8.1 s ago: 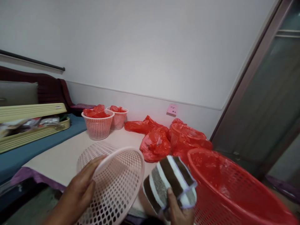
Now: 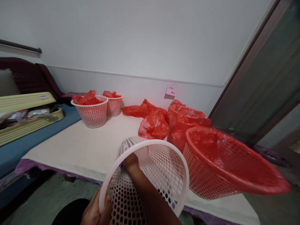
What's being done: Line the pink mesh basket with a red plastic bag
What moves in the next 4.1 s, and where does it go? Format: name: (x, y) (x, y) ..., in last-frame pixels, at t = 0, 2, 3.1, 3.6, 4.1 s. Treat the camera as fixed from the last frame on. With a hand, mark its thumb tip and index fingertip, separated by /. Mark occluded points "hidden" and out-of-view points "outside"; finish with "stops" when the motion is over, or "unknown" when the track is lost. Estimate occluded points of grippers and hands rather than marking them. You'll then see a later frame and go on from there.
pink mesh basket: (143, 178) (145, 178) (137, 179) (142, 185) (137, 182)
striped cleaning cloth: (122, 167) hidden (109, 198) (113, 205) (118, 213)
left hand: (110, 194)/(112, 178) (111, 183)/(110, 171) (97, 191)/(98, 180) (106, 206)/(112, 188) (99, 177)/(104, 163)

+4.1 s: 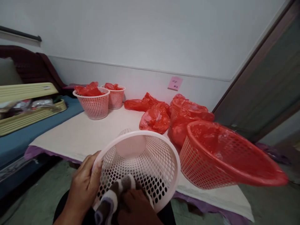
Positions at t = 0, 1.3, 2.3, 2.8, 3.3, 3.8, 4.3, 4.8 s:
pink mesh basket: (136, 169) (143, 173) (140, 166) (145, 173) (139, 168) (137, 167) (139, 171) (138, 170)
striped cleaning cloth: (118, 196) hidden (115, 185) (117, 189) (119, 194) (129, 192) (111, 187) (110, 188)
left hand: (101, 163)/(105, 151) (107, 177)/(112, 166) (106, 174)/(106, 167) (112, 184)/(116, 172) (103, 165)/(106, 159) (102, 155)/(103, 152) (99, 174)/(100, 167) (98, 173)/(100, 168)

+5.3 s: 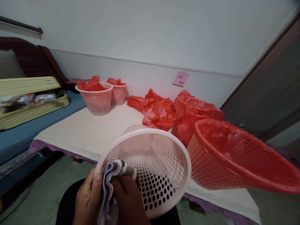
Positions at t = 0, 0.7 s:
pink mesh basket: (143, 169) (151, 172)
left hand: (101, 171)/(104, 165) (114, 179)/(118, 166)

